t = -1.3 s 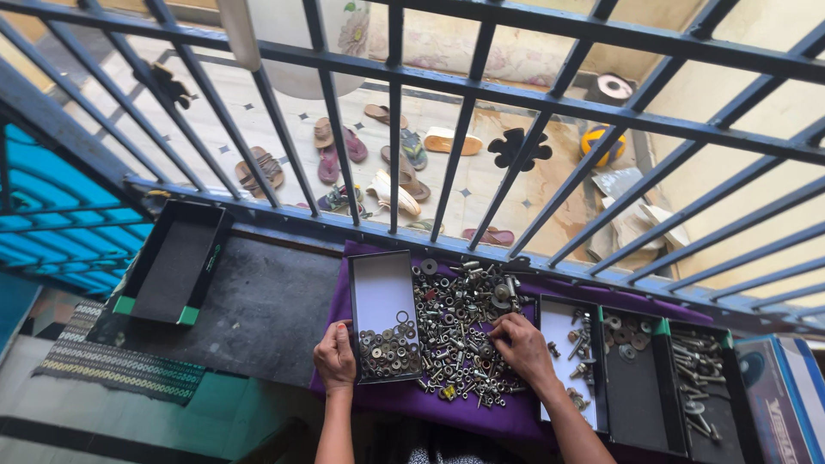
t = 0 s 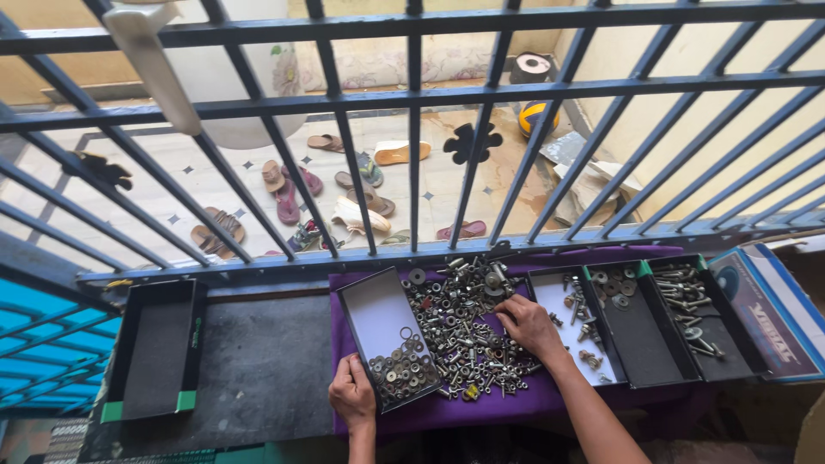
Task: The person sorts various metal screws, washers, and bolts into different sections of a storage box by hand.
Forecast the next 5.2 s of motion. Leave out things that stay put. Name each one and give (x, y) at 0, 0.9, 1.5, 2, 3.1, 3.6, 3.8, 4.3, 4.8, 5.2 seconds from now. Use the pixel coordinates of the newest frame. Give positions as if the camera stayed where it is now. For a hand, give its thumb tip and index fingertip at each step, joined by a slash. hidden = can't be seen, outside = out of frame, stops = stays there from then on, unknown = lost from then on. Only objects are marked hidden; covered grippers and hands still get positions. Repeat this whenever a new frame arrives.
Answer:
small metal washer: hidden hidden hidden hidden hidden (501, 317) (498, 317) (501, 315) (485, 316) (453, 303)
right hand: (498, 315)/(498, 309) (503, 309)/(494, 303) (494, 320)/(486, 317) (494, 322)/(491, 320) (515, 323)/(502, 325) (514, 314)/(504, 314) (503, 318)/(504, 313) (499, 321)/(510, 314) (487, 317)/(499, 317) (456, 307)/(454, 302)

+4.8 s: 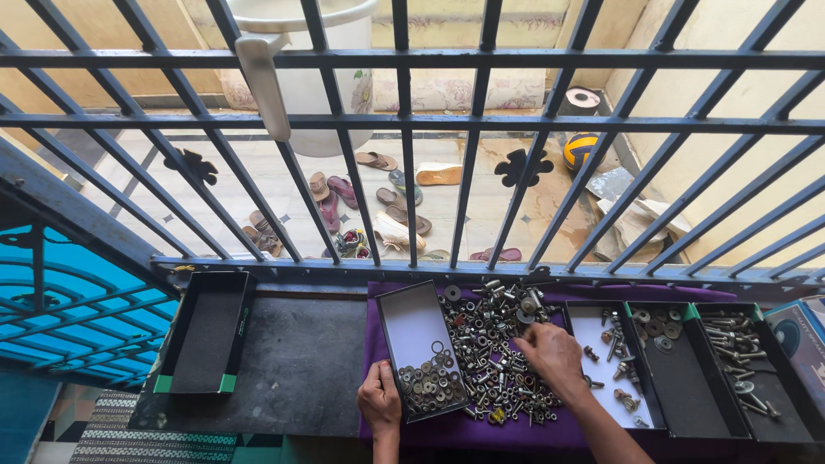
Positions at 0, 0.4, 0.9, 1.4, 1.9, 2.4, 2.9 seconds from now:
small metal washer: (514, 342) (482, 324) hidden hidden hidden hidden hidden
right hand: (516, 343)/(529, 344) (485, 329)/(484, 324) (537, 345)/(534, 334) (531, 345)/(536, 339) (473, 356)/(460, 341) (543, 340)/(527, 332) (545, 343)/(532, 334)

